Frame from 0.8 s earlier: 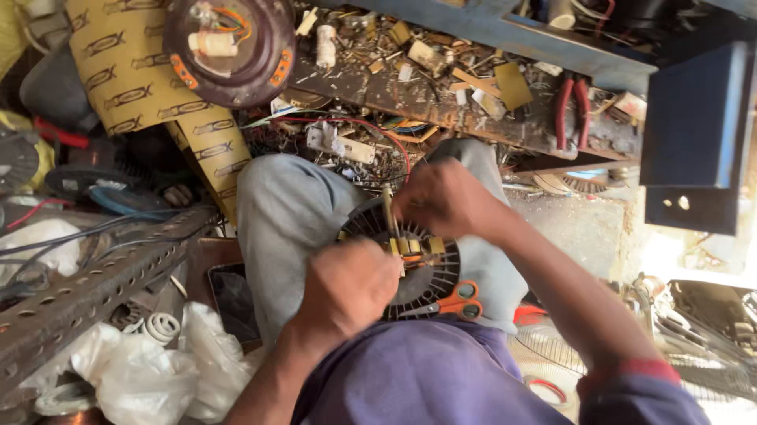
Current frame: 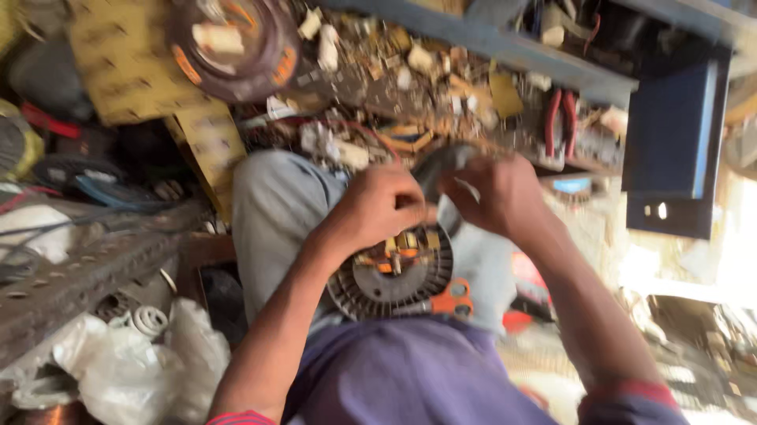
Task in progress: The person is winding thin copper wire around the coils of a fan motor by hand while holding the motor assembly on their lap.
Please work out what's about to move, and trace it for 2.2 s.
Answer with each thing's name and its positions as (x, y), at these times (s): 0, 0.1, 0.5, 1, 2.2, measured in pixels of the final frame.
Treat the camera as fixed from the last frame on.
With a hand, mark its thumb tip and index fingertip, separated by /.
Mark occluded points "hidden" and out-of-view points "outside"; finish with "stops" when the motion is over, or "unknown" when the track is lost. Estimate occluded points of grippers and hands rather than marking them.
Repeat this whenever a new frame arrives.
thin copper wire: (435, 198) (418, 255) (398, 219) (417, 221) (421, 203)
left hand: (419, 215)/(410, 207) (411, 228)/(407, 221) (393, 249)/(388, 248) (411, 254)/(408, 244) (422, 212)/(408, 206)
right hand: (446, 212)/(436, 207) (451, 284)/(430, 277) (415, 197)/(409, 189) (424, 202)/(424, 192) (434, 210)/(425, 204)

